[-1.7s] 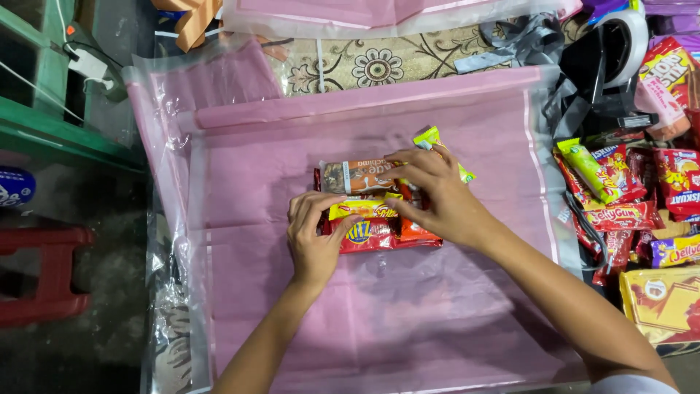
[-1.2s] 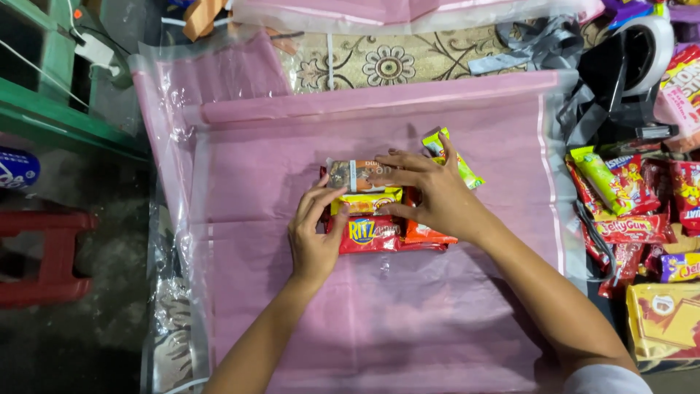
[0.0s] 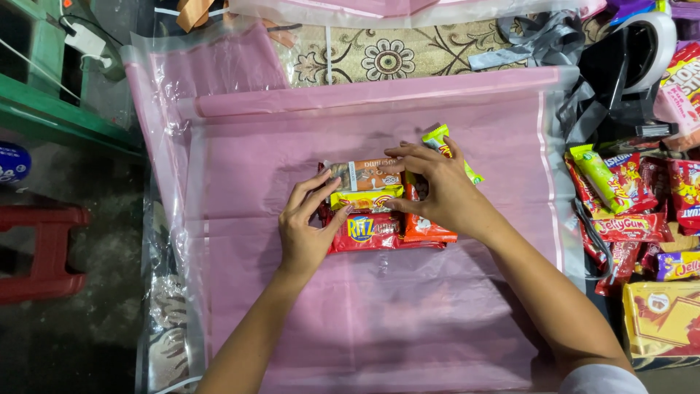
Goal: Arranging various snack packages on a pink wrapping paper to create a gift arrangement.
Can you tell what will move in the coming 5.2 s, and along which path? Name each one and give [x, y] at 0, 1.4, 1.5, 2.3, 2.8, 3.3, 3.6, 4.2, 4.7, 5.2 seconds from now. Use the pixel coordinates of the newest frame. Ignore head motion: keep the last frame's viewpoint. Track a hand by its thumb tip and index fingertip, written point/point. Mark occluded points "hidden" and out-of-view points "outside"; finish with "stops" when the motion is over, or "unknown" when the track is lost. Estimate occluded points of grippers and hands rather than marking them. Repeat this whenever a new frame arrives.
lime-green wafer bar: [453, 154] [425, 151] [413, 163] [375, 192] [363, 226] [360, 200] [362, 226] [384, 207] [400, 195] [364, 228]
yellow wafer bar: [366, 200] [367, 203] [367, 204] [364, 208] [364, 202] [351, 209] [355, 213] [364, 220] [360, 209] [358, 206]
left hand: [350, 206]/[339, 179] [350, 207]/[343, 199] [349, 208]/[343, 199] [332, 207]/[336, 191] [332, 199]/[333, 196] [329, 226]/[332, 206] [363, 245]/[346, 222] [341, 243]/[341, 204] [348, 214]/[346, 202] [341, 207]/[340, 199]
right hand: [386, 209]/[384, 174] [438, 189]/[440, 153] [428, 199]/[428, 167] [402, 214]/[398, 181] [393, 237]/[388, 215] [383, 236]/[385, 204] [375, 257]/[377, 226] [400, 223]/[403, 195] [408, 212]/[418, 187] [376, 240]/[388, 226]

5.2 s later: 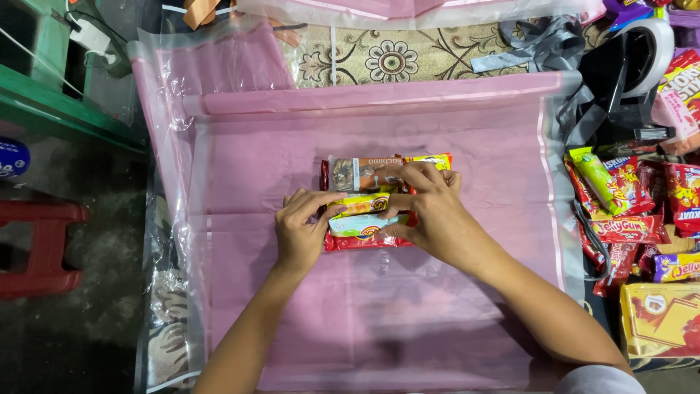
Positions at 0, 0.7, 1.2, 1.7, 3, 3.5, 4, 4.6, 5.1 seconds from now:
lime-green wafer bar: [366, 225] [365, 225] [366, 224] [386, 189] [370, 201] stops
yellow wafer bar: [361, 204] [361, 204] [362, 201] [360, 215] [370, 233] stops
right hand: [378, 238]/[390, 223] [383, 231]/[376, 209] [381, 227]/[389, 211] [390, 209]/[401, 168] [383, 214]/[392, 196] [387, 211]/[397, 197] [387, 207]/[399, 200] [388, 204]/[393, 195] [393, 238]/[392, 216]

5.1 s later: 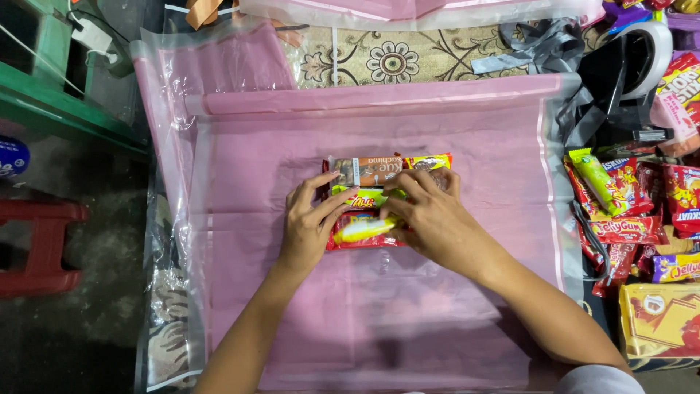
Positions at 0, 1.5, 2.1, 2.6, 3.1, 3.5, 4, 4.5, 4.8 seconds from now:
yellow wafer bar: [369, 229] [393, 199] [380, 217] [371, 216] stops
left hand: [343, 204]/[357, 190] [343, 204]/[355, 189] [342, 204]/[356, 188] [336, 203]/[355, 188] [333, 201]/[356, 189] [360, 219]/[358, 187] stops
right hand: [394, 238]/[393, 215] [390, 216]/[388, 179] [388, 233]/[390, 212] [376, 231]/[382, 214] [377, 225]/[383, 212] [378, 228]/[382, 208] [389, 225]/[389, 197] [380, 237]/[377, 167] [382, 231]/[380, 167]

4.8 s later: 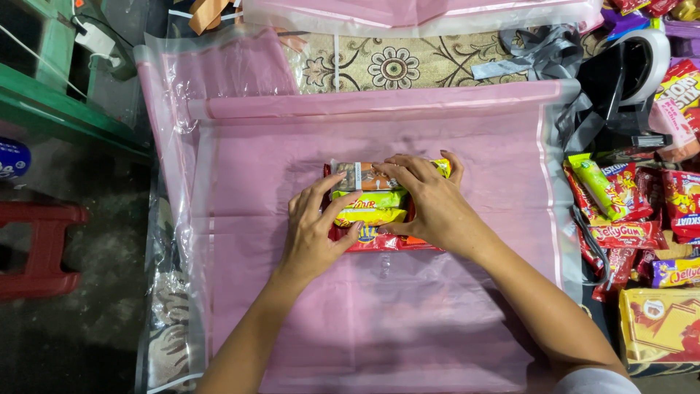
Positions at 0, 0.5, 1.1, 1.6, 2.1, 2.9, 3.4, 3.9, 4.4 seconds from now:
yellow wafer bar: [370, 217] [369, 216] [369, 216] [371, 217] [371, 217] [371, 217] [371, 217] [363, 218] [352, 214]
lime-green wafer bar: [597, 186] [597, 186] [597, 186] [597, 186] [597, 186] [593, 176] [444, 226] [421, 198] [381, 225]
left hand: [358, 223]/[360, 194] [360, 221]/[360, 189] [362, 222]/[362, 185] [364, 224]/[363, 183] [366, 223]/[363, 185] [360, 224]/[362, 185] [362, 222]/[362, 186] [361, 221]/[359, 210] [363, 226]/[355, 216]
right hand: [383, 234]/[381, 171] [385, 232]/[381, 180] [383, 227]/[378, 188] [387, 228]/[382, 178] [532, 185]/[534, 167] [614, 198]/[627, 179] [437, 253]/[452, 209] [386, 230]/[426, 159] [399, 228]/[402, 204]

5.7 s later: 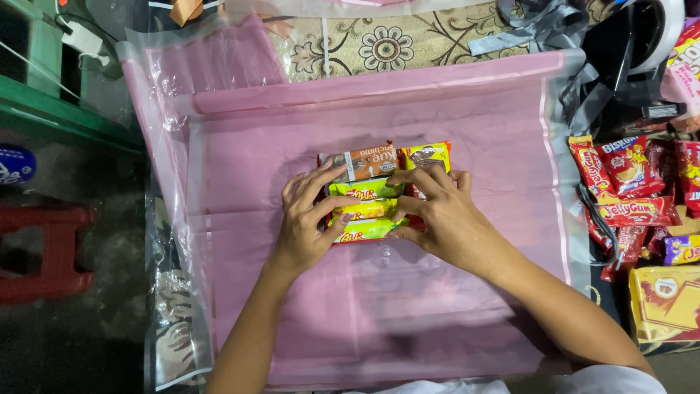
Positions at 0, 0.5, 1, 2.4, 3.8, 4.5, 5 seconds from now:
left hand: [350, 216]/[358, 202] [335, 214]/[338, 168] [336, 209]/[349, 175] [366, 155]/[374, 141] [350, 249]/[354, 170] [378, 235]/[372, 169] [376, 237]/[379, 164]
right hand: [392, 238]/[403, 221] [389, 237]/[391, 203] [390, 238]/[384, 206] [389, 239]/[381, 205] [382, 233]/[387, 220] [383, 232]/[385, 218] [440, 175]/[445, 131]

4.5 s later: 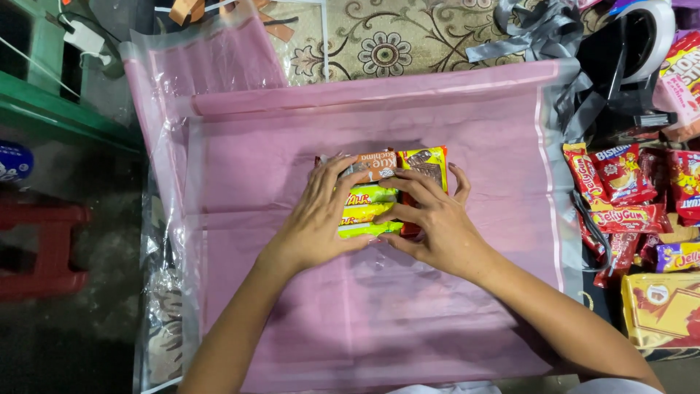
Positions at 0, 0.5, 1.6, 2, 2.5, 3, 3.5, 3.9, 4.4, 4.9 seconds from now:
left hand: [375, 240]/[370, 173] [372, 241]/[377, 169] [370, 243]/[375, 173] [372, 242]/[365, 172] [372, 243]/[363, 172] [364, 256]/[353, 170] [348, 248]/[351, 175] [347, 248]/[350, 174] [349, 252]/[351, 173] [353, 252]/[353, 178]
right hand: [379, 236]/[382, 223] [437, 181]/[443, 137] [382, 225]/[393, 156] [375, 223]/[383, 158] [374, 231]/[377, 164] [382, 244]/[375, 195] [389, 237]/[373, 194] [387, 240]/[373, 193] stops

